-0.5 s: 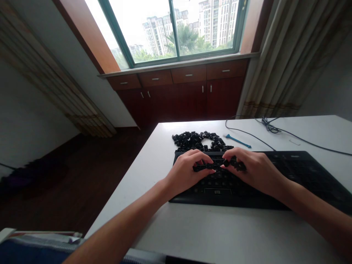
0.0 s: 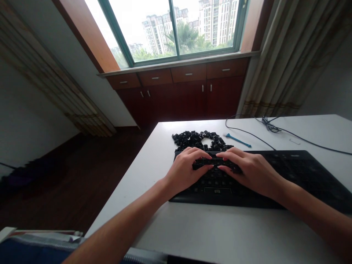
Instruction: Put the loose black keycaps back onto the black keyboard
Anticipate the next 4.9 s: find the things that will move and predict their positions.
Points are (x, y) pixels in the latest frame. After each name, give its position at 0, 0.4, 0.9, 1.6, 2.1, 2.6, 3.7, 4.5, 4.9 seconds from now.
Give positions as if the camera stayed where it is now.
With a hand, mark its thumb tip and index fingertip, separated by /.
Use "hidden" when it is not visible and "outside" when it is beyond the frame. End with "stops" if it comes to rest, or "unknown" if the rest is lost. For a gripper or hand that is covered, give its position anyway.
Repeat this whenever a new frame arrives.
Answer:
black handheld prying tool: (235, 168) (227, 166) (228, 166) (229, 165) (234, 165) (257, 167) (251, 187) stops
black keycap: hidden hidden hidden hidden hidden (240, 136) (224, 169) (222, 173) (222, 174)
left hand: (212, 166)/(212, 159) (210, 165)/(212, 157) (211, 167)/(213, 160) (211, 167)/(213, 161) (211, 166)/(213, 161) (211, 165)/(216, 158) (224, 188)/(223, 176) (226, 192)/(226, 184) (224, 192)/(225, 184)
right hand: (225, 169)/(218, 157) (219, 163)/(211, 152) (221, 158)/(218, 156) (220, 165)/(217, 153) (223, 162)/(218, 152) (247, 132)/(237, 140) (223, 159)/(220, 168) (223, 164)/(220, 172) (222, 164)/(222, 173)

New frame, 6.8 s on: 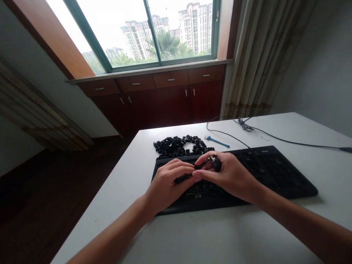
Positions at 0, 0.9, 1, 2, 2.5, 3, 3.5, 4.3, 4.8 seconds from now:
black handheld prying tool: (217, 166) (300, 147) (298, 149) (302, 149) (300, 149) (300, 149) (302, 150) (301, 151) (299, 149)
right hand: (196, 177)/(197, 167) (282, 157)/(276, 153) (279, 158)/(273, 155) (283, 159)/(274, 156) (282, 159)/(275, 156) (282, 158)/(274, 155) (283, 159)/(275, 156) (283, 159)/(274, 155) (281, 158)/(275, 155)

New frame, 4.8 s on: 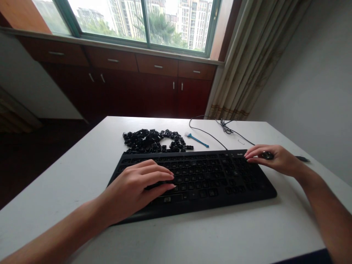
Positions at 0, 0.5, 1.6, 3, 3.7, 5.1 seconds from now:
black handheld prying tool: (267, 155) (268, 156) (261, 149) (269, 158) (248, 150) (246, 150)
handful of black keycaps: hidden hidden hidden hidden (143, 182) (145, 192)
left hand: (168, 187)/(176, 181) (168, 187)/(176, 181) (169, 187)/(176, 181) (168, 187)/(175, 182) (169, 183)/(174, 170) (173, 199)/(180, 180)
right hand: (252, 162)/(248, 159) (252, 163)/(247, 159) (272, 119)/(288, 141) (248, 160)/(252, 160) (235, 150)/(238, 150) (233, 151)/(235, 147)

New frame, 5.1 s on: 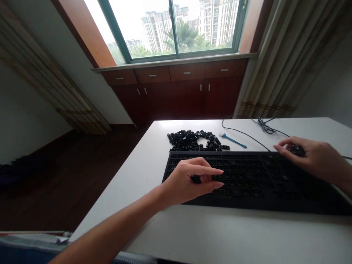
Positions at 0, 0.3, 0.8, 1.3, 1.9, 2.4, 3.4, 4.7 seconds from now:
black handheld prying tool: (297, 151) (265, 178) (261, 209) (260, 218) (259, 220) (255, 223) (258, 210) (258, 207)
black keycap: hidden hidden (220, 194) (221, 203) (222, 205) (216, 202) (223, 192) (221, 197)
handful of black keycaps: (196, 179) (195, 178) (199, 185) (203, 194) (204, 196) (203, 192) (199, 182) (199, 183)
left hand: (220, 188)/(225, 173) (222, 193)/(224, 174) (225, 218)/(226, 192) (223, 227)/(229, 202) (223, 230)/(228, 204) (223, 230)/(219, 199) (222, 204)/(224, 186) (223, 212)/(216, 192)
right hand: (279, 151)/(280, 147) (246, 174)/(239, 165) (236, 202)/(230, 195) (234, 209)/(229, 203) (235, 212)/(228, 204) (236, 211)/(221, 203) (235, 201)/(227, 190) (233, 202)/(226, 193)

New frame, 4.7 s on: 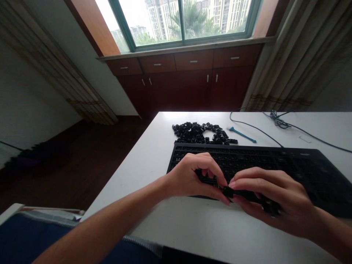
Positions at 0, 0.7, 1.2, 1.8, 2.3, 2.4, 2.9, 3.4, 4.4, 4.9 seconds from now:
black handheld prying tool: (271, 206) (270, 205) (270, 203) (266, 199) (254, 199) (252, 198) (305, 190) outside outside outside
black keycap: (228, 192) (228, 191) (228, 188) (228, 180) (223, 183) (223, 182) hidden hidden hidden hidden
handful of black keycaps: (205, 177) (204, 176) (204, 175) (205, 175) (208, 177) (207, 176) (209, 180) (210, 183) stops
left hand: (230, 208)/(223, 186) (230, 209)/(224, 186) (229, 200)/(226, 184) (228, 190)/(232, 181) (227, 187)/(223, 183) (225, 184)/(223, 181) (227, 185)/(231, 181) (225, 186)/(230, 186) stops
right hand: (241, 198)/(234, 189) (241, 196)/(235, 189) (240, 195)/(235, 187) (239, 189)/(231, 177) (233, 193)/(225, 180) (231, 192)/(223, 179) (272, 184)/(262, 174) (321, 205)/(309, 193) (322, 208)/(309, 198) outside

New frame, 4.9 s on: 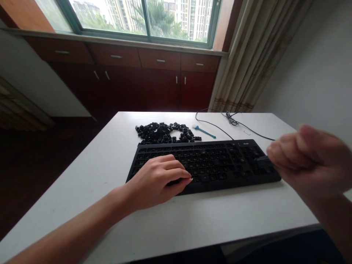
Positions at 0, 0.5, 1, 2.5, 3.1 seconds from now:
black keyboard: (201, 166) (201, 166) (207, 164) (170, 186) (169, 183)
black handheld prying tool: (265, 163) (269, 159) (277, 133) (221, 137) (222, 140)
left hand: (187, 182)/(191, 181) (187, 181)/(191, 180) (203, 180)/(209, 162) (200, 180)/(201, 149) (230, 219)/(219, 172)
right hand: (288, 132)/(305, 166) (257, 146)/(270, 170) (276, 120)/(282, 118) (215, 128)/(209, 133) (227, 126)/(220, 127)

